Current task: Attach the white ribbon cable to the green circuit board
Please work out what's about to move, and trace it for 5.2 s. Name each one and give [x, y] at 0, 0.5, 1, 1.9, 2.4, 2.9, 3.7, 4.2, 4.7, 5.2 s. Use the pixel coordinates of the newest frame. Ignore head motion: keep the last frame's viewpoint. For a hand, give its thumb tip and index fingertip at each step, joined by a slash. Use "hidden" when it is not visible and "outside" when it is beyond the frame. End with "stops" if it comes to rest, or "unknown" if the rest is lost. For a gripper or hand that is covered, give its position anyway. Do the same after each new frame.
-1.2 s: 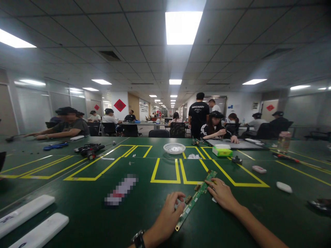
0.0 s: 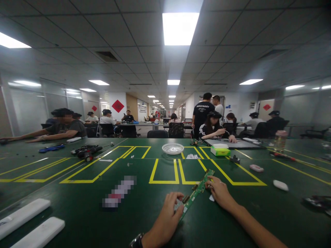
long green circuit board: [195, 195] [195, 185] [197, 194] [181, 207] [182, 206] [182, 207] [176, 210] stops
white ribbon cable: [212, 198] [212, 198] [212, 198] [198, 223] [200, 221] [208, 226] [204, 231] [197, 238] [201, 240] [203, 235]
left hand: [182, 206]/[185, 199] [182, 209]/[186, 201] [190, 227]/[197, 222] [187, 220]/[188, 201] [183, 223]/[189, 209] [183, 215]/[186, 198] [180, 196]/[181, 196] [176, 192]/[177, 194] [182, 198]/[180, 194] [176, 191]/[183, 198]
right hand: [213, 189]/[206, 187] [212, 189]/[203, 180] [209, 186]/[205, 184] [190, 208]/[182, 202] [194, 205]/[191, 200] [192, 202]/[192, 200] [187, 201]/[189, 211] [182, 207]/[187, 220] [183, 208]/[185, 221] [185, 202]/[186, 212]

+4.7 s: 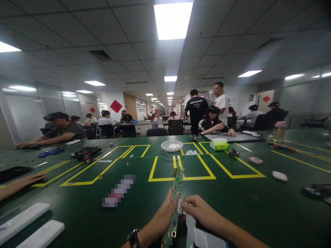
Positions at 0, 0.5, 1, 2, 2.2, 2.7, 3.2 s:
long green circuit board: [175, 206] [174, 207] [190, 197] [187, 180] [185, 199] [185, 201] [182, 202]
white ribbon cable: [199, 234] [201, 229] [218, 198] [211, 196] [213, 197] [214, 211] [207, 216]
left hand: [179, 195]/[179, 190] [174, 188]/[181, 194] [163, 180]/[167, 180] [178, 203]/[182, 198] [183, 208]/[183, 218] [185, 220]/[188, 205] [182, 214]/[182, 191]
right hand: [181, 204]/[184, 217] [183, 198]/[184, 207] [210, 179]/[211, 180] [208, 182]/[207, 178] [209, 183]/[210, 184] [200, 194]/[198, 188] [193, 197]/[189, 191]

